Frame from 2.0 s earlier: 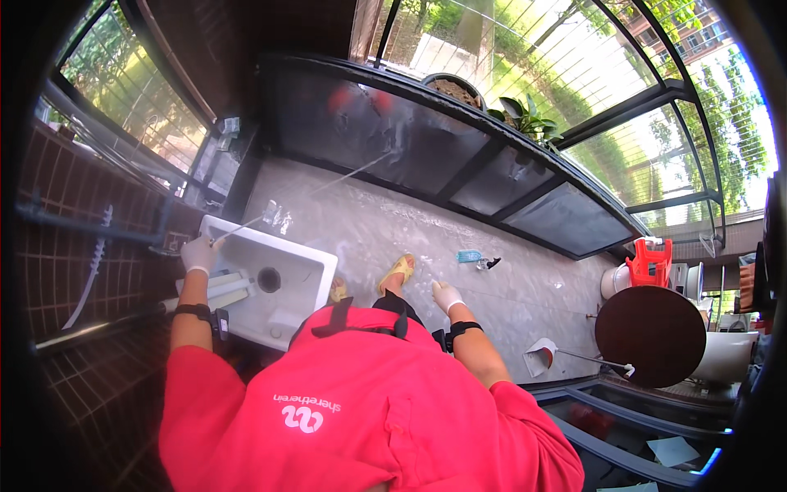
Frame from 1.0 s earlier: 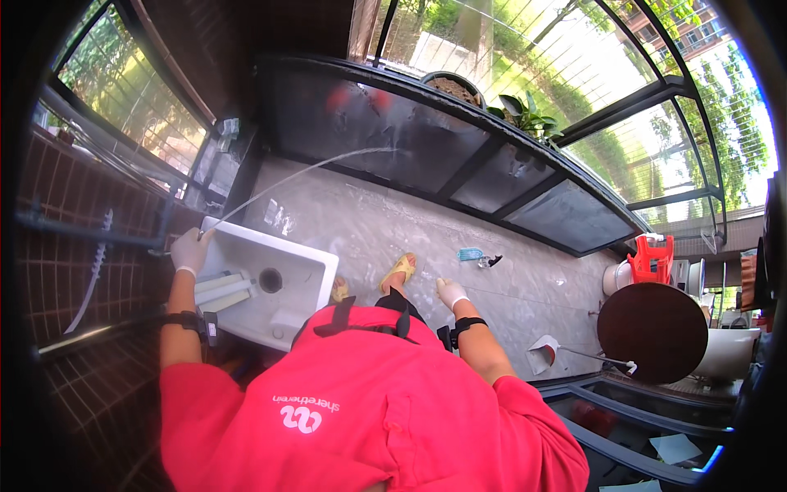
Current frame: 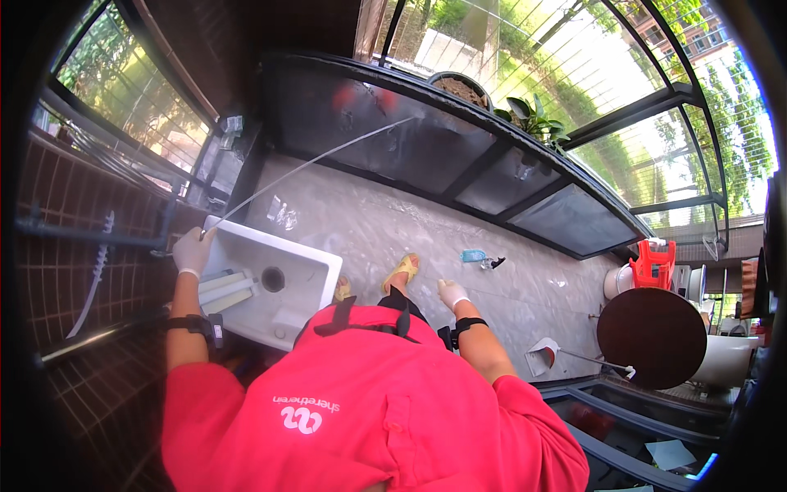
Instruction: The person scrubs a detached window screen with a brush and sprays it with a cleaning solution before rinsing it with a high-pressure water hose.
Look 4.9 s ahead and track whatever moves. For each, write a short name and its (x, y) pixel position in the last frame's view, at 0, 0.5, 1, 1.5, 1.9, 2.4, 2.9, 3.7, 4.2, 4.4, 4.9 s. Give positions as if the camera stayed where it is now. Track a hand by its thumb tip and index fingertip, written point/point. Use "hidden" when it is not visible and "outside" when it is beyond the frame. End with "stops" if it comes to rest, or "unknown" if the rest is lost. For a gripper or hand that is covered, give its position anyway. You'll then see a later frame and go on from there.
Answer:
handheld hose spray nozzle: (203, 235) (215, 242) (211, 241) (213, 242) (212, 226) (211, 218) (218, 229) (213, 232) (212, 226) (214, 227) (215, 235)
left hand: (213, 226)/(201, 239) (225, 238)/(213, 245) (222, 234)/(208, 244) (224, 235)/(211, 244) (222, 218)/(209, 229) (220, 209)/(209, 220) (223, 224)/(211, 232) (222, 227)/(209, 236) (221, 217)/(209, 229) (222, 219)/(210, 230) (224, 228)/(211, 237)

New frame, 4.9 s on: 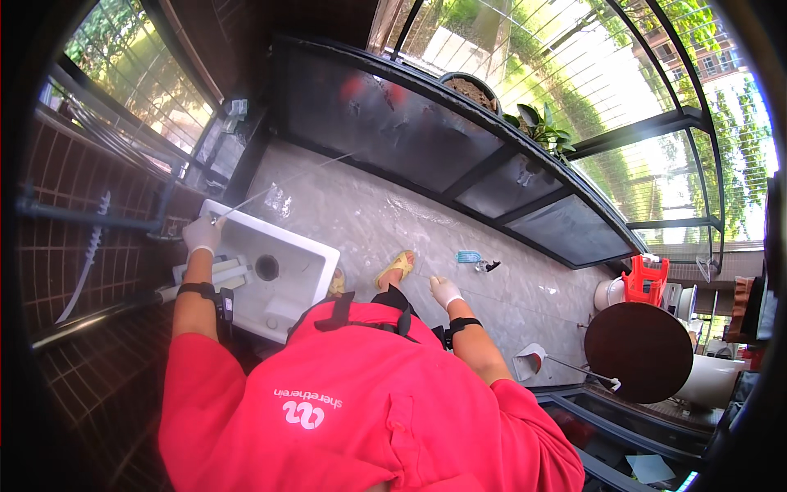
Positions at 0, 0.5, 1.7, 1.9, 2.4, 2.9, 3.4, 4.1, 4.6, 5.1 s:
handheld hose spray nozzle: (213, 220) (207, 214) (209, 199) (213, 211) (212, 214) (212, 211) (207, 207) (209, 205) (210, 207) (209, 201)
left hand: (222, 214)/(208, 222) (218, 205)/(204, 215) (217, 192)/(204, 204) (221, 204)/(208, 211) (221, 207)/(207, 216) (220, 202)/(208, 210) (217, 200)/(206, 210) (219, 199)/(205, 208) (219, 198)/(205, 206) (217, 192)/(204, 203)

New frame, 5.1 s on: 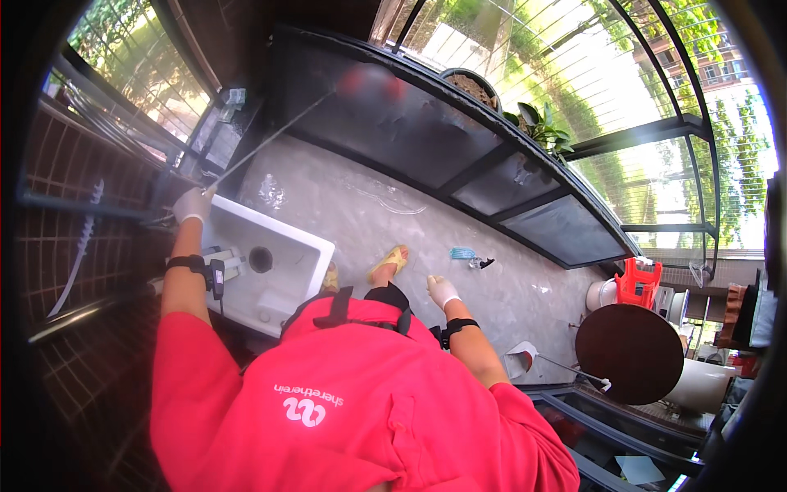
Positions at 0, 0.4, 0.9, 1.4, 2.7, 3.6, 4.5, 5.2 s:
handheld hose spray nozzle: (204, 191) (205, 200) (209, 194) (203, 188) (198, 174) (203, 176) (209, 186) (203, 180)
left hand: (212, 182)/(198, 193) (215, 190)/(201, 199) (215, 190)/(200, 198) (212, 181)/(199, 193) (205, 165)/(190, 178) (210, 172)/(196, 184) (213, 182)/(201, 193) (211, 173)/(196, 185)

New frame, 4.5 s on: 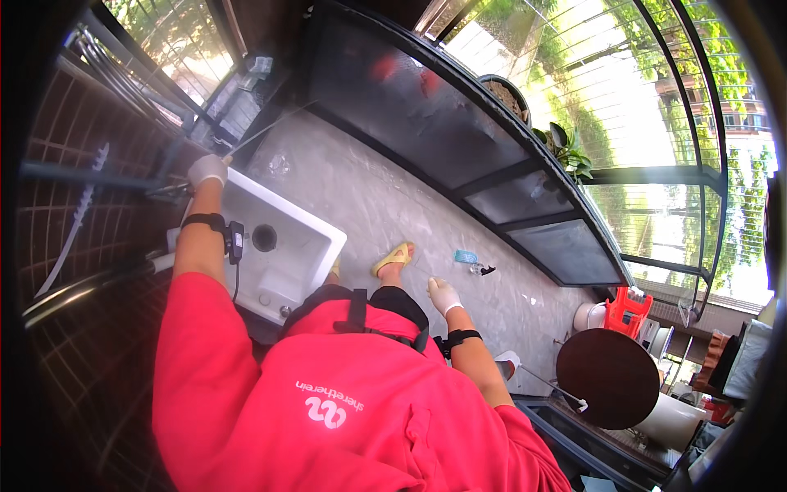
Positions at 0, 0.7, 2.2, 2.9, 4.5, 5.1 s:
handheld hose spray nozzle: (221, 159) (216, 152) (222, 166) (209, 186) (180, 213) (183, 215)
left hand: (227, 155)/(212, 165) (226, 146)/(207, 156) (229, 164)/(212, 171) (224, 181)/(205, 191) (183, 205)/(181, 228) (185, 207)/(182, 228)

